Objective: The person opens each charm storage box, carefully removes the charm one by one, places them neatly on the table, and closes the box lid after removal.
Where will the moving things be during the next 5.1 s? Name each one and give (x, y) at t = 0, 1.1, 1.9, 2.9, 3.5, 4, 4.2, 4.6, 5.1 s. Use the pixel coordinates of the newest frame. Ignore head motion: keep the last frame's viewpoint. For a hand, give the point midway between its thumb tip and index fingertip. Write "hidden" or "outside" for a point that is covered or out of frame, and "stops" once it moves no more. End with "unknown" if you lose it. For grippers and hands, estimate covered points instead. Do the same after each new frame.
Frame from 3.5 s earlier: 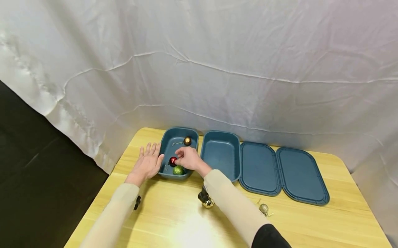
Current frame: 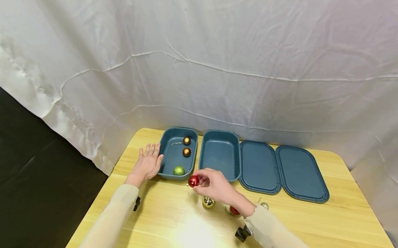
medium shiny red bauble: (193, 181) (208, 217) (206, 223) stops
right hand: (194, 184) (208, 219) (207, 226) (207, 225) (200, 199) (188, 174) (183, 170) (180, 164) (180, 167)

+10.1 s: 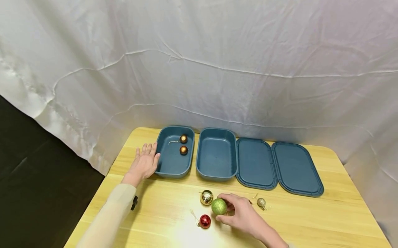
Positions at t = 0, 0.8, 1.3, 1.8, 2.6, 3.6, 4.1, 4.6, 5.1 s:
green glitter bauble: (219, 207) (226, 223) (226, 224) stops
right hand: (217, 209) (223, 224) (224, 226) (224, 225) (225, 224) (224, 223) (216, 188) (194, 155) (185, 148)

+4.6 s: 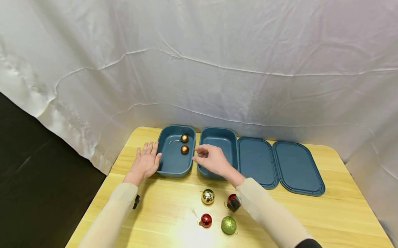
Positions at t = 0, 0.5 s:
right hand: (195, 154) (186, 148)

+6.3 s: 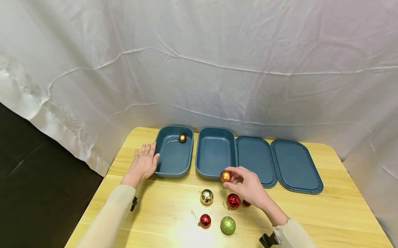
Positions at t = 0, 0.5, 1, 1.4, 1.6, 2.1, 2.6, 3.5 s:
copper-orange bauble: (226, 176) (238, 191) (244, 204) (248, 214) (251, 218) (250, 221) stops
right hand: (225, 178) (236, 193) (243, 205) (247, 215) (249, 218) stops

